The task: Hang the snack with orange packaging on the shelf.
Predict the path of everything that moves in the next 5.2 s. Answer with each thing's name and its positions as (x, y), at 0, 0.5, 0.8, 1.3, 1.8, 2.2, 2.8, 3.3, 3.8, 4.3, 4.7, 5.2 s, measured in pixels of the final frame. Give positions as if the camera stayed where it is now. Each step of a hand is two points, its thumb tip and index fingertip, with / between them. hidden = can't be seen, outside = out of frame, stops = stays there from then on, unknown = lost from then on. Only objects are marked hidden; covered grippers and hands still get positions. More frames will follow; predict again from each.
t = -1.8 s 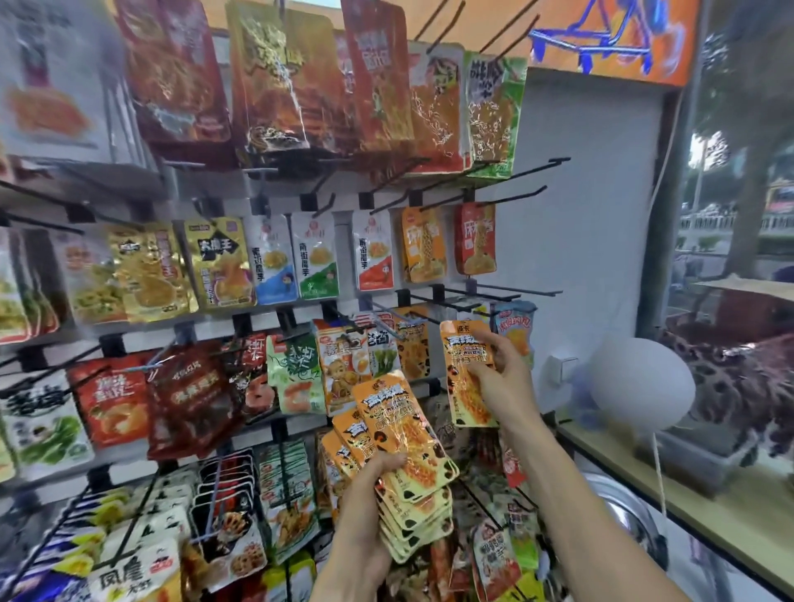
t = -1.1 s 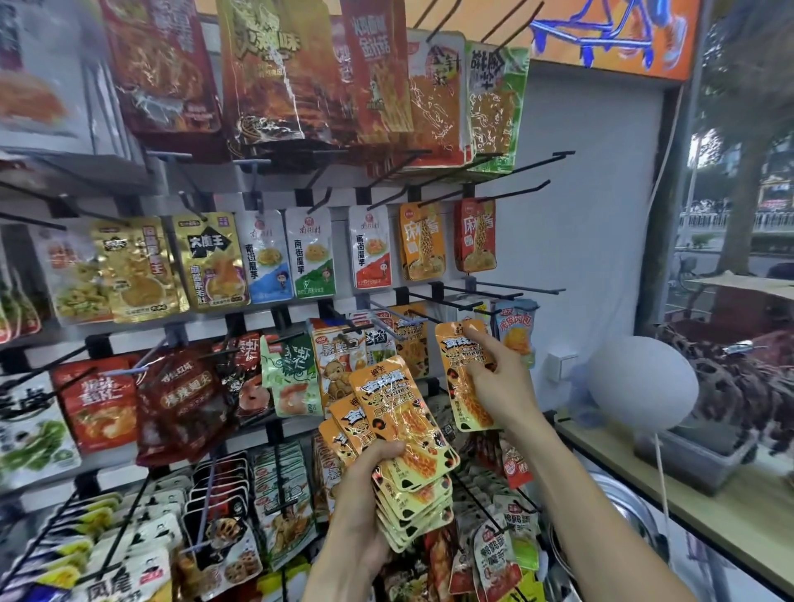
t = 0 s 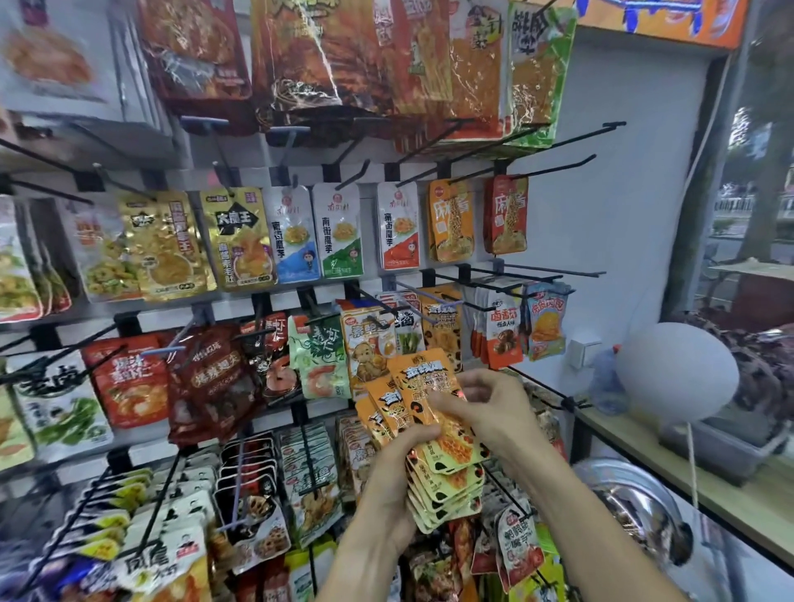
stack of orange snack packets: (427, 444) (424, 440) (427, 436) (429, 435) (419, 433) (442, 454) (431, 453) (429, 453) (426, 452) (426, 450) (424, 457) (427, 465)
orange snack packet: (437, 410) (494, 375) (502, 359) (500, 360) (447, 331) (444, 329) (444, 329) (444, 329) (444, 329) hidden hidden hidden
orange snack packet: hidden (433, 413) (437, 409) (439, 408) (429, 407) (460, 419) (501, 362) (500, 358) (499, 356) (462, 343) (447, 335) (447, 335)
orange snack packet: hidden hidden hidden hidden hidden hidden (433, 440) (431, 439) (428, 438) (429, 436) (426, 441) (469, 436)
left hand: (450, 435)/(452, 440) (447, 430)/(441, 428) (448, 421)/(444, 422) (451, 431)/(452, 432) (440, 423)/(441, 425) (456, 430)/(470, 431) (443, 421)/(443, 419) (455, 437)/(448, 433) (443, 439)/(447, 439) (448, 433)/(445, 431) (446, 437)/(448, 433) (450, 433)/(461, 440)
right hand: (424, 396)/(447, 385) (491, 363)/(518, 334) (493, 341)/(504, 306) (498, 346)/(500, 307) (456, 342)/(462, 315) (446, 409)/(462, 393) (500, 349)/(519, 316) (497, 341)/(495, 305) (498, 338)/(496, 303) (459, 329)/(459, 306) (418, 385)/(439, 384) (472, 408)/(485, 389)

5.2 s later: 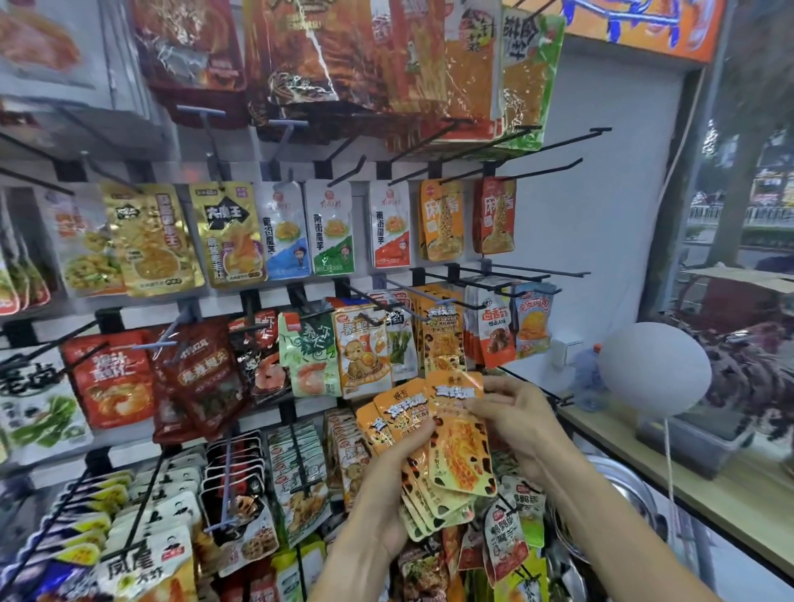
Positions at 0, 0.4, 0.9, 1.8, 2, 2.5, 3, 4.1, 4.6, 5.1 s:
stack of orange snack packets: (419, 462) (425, 453) (421, 452) (423, 460) (424, 447) (424, 442) (417, 436) (424, 441) (422, 438) (415, 439)
orange snack packet: (460, 432) (492, 358) (485, 357) (441, 331) (441, 331) (441, 331) hidden hidden hidden hidden
orange snack packet: hidden (433, 443) (428, 440) (468, 438) (491, 393) (492, 358) (455, 345) (443, 334) (443, 334) hidden
orange snack packet: hidden hidden hidden hidden hidden hidden hidden (487, 374) (481, 355) (446, 332)
left hand: (442, 429)/(452, 436) (440, 406)/(431, 409) (426, 403)/(419, 405) (451, 424)/(412, 432) (437, 415)/(407, 421) (444, 417)/(438, 419) (432, 408)/(428, 409) (436, 410)/(439, 418) (432, 404)/(431, 413) (423, 389)/(392, 405)
right hand: (462, 405)/(475, 386) (501, 324)/(498, 303) (489, 325)/(483, 309) (452, 405)/(464, 393) (486, 360)/(510, 344) (482, 322)/(492, 302) (445, 315)/(455, 302) (487, 337)/(514, 323) (472, 319)/(479, 306) (447, 342)/(463, 333)

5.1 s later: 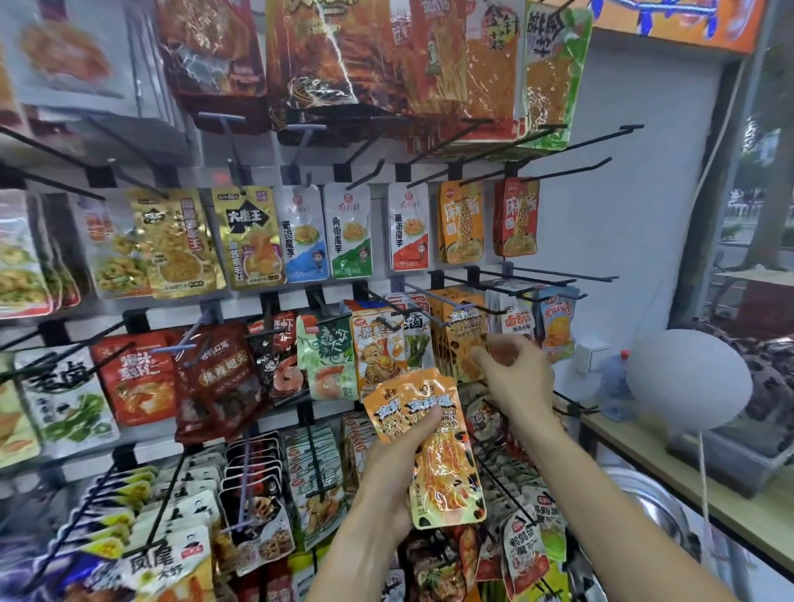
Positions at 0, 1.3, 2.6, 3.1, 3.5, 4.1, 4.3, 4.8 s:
orange snack packet: (442, 449) (487, 354) (469, 340) (469, 340) (469, 340) hidden hidden hidden
orange snack packet: hidden hidden (518, 376) (525, 367) (522, 363) (483, 351) (481, 338) (481, 338)
left hand: (441, 397)/(409, 411) (426, 408)/(403, 413) (449, 410)/(412, 408) (443, 414)/(389, 408) (432, 411)/(394, 406) (437, 404)/(397, 398) (441, 408)/(385, 398) (451, 409)/(437, 402)
right hand: (466, 347)/(482, 339) (478, 312)/(485, 306) (519, 334)/(542, 329) (518, 323)/(516, 311) (524, 321)/(515, 306) (479, 315)/(481, 308) (491, 333)/(496, 330) (464, 390)/(466, 383)

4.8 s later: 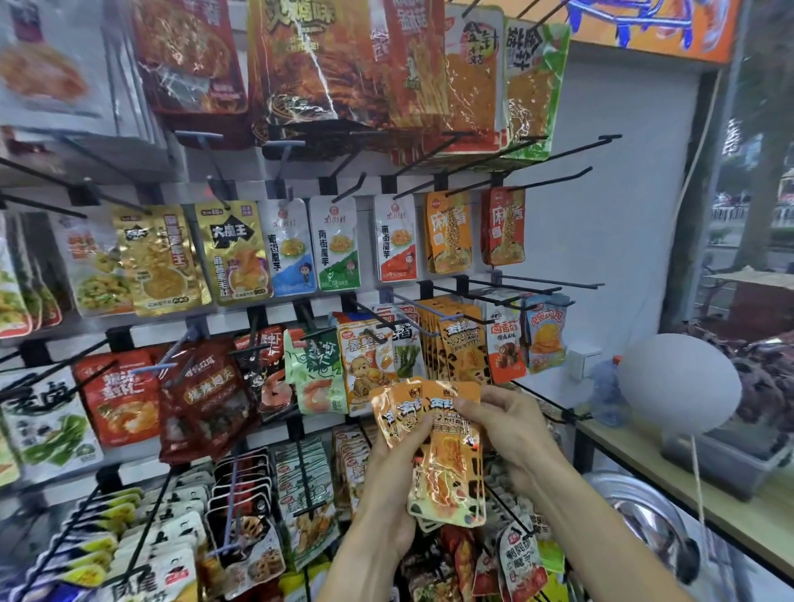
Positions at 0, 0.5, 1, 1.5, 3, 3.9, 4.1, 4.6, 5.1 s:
orange snack packet: (452, 453) (470, 425) (499, 376) (489, 374) (458, 350) hidden hidden hidden hidden
orange snack packet: hidden hidden (443, 450) (433, 451) (501, 374) (459, 348) (459, 348) (459, 348) hidden
orange snack packet: hidden hidden hidden hidden hidden (447, 446) (464, 442) (492, 373) (479, 366)
left hand: (439, 422)/(427, 414) (433, 410)/(374, 411) (414, 412)/(350, 423) (410, 417)/(347, 421) (423, 402)/(363, 411) (459, 420)/(425, 397) (457, 398)/(428, 389) (426, 398)/(385, 399) (438, 400)/(394, 398)
right hand: (453, 402)/(454, 394) (486, 385)/(481, 378) (494, 326)/(500, 316) (483, 329)/(489, 320) (489, 336)/(495, 316) (437, 386)/(455, 383) (450, 390)/(467, 382) (489, 326)/(506, 319) (466, 325)/(476, 317)

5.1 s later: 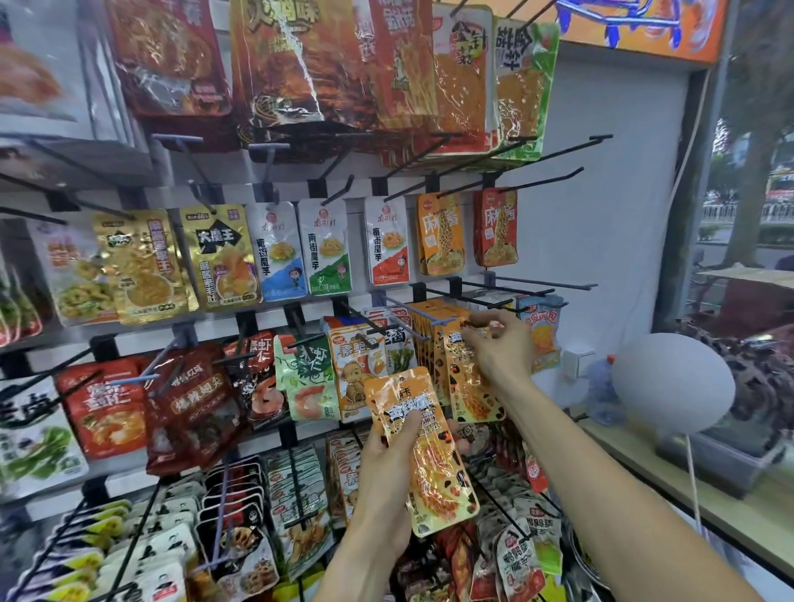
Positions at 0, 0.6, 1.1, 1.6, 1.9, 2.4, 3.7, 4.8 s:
stack of orange snack packets: (424, 451) (431, 449) (433, 429) (440, 429) (417, 433) (413, 419) (439, 416) (467, 368)
orange snack packet: (473, 370) (458, 347) hidden hidden hidden hidden hidden hidden
orange snack packet: hidden (463, 452) (490, 381) (492, 379) (475, 373) (458, 336) hidden hidden
orange snack packet: hidden hidden hidden hidden hidden (447, 416) (463, 356) hidden
left hand: (431, 406)/(387, 403) (474, 409)/(427, 394) (434, 396)/(387, 397) (441, 392)/(392, 393) (418, 396)/(368, 401) (455, 397)/(425, 385) (435, 381)/(410, 369) (455, 368)/(445, 316)
right hand: (460, 328)/(469, 320) (442, 398)/(464, 382) (481, 329)/(519, 323) (481, 329)/(493, 319) (461, 326)/(469, 319) (449, 364)/(473, 359) (469, 339)/(478, 331) (473, 328)/(472, 327)

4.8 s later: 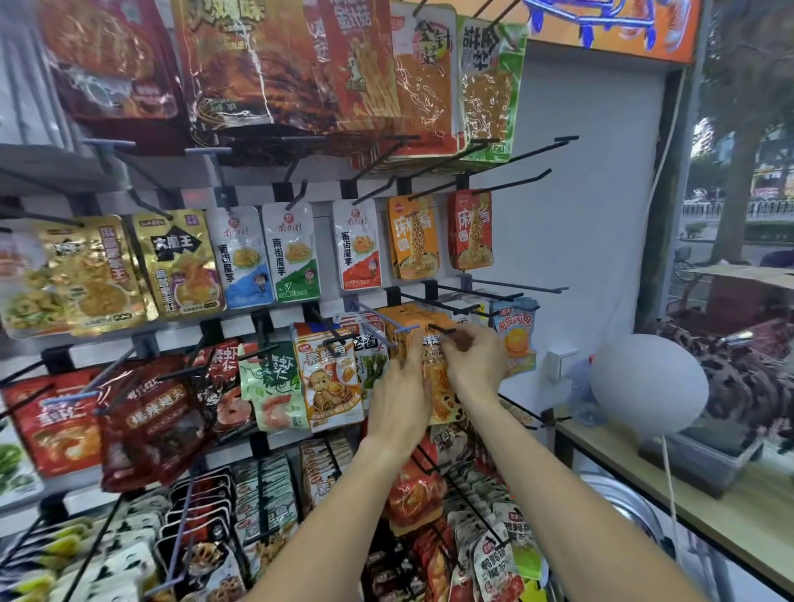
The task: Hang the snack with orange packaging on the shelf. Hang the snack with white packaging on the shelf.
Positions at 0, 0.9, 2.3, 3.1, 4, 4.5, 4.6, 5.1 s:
left hand: (424, 374)/(414, 321) outside outside outside outside outside outside outside/(449, 574)
right hand: (444, 334)/(443, 332) outside outside outside outside outside outside/(392, 593) (384, 570)/(430, 472)

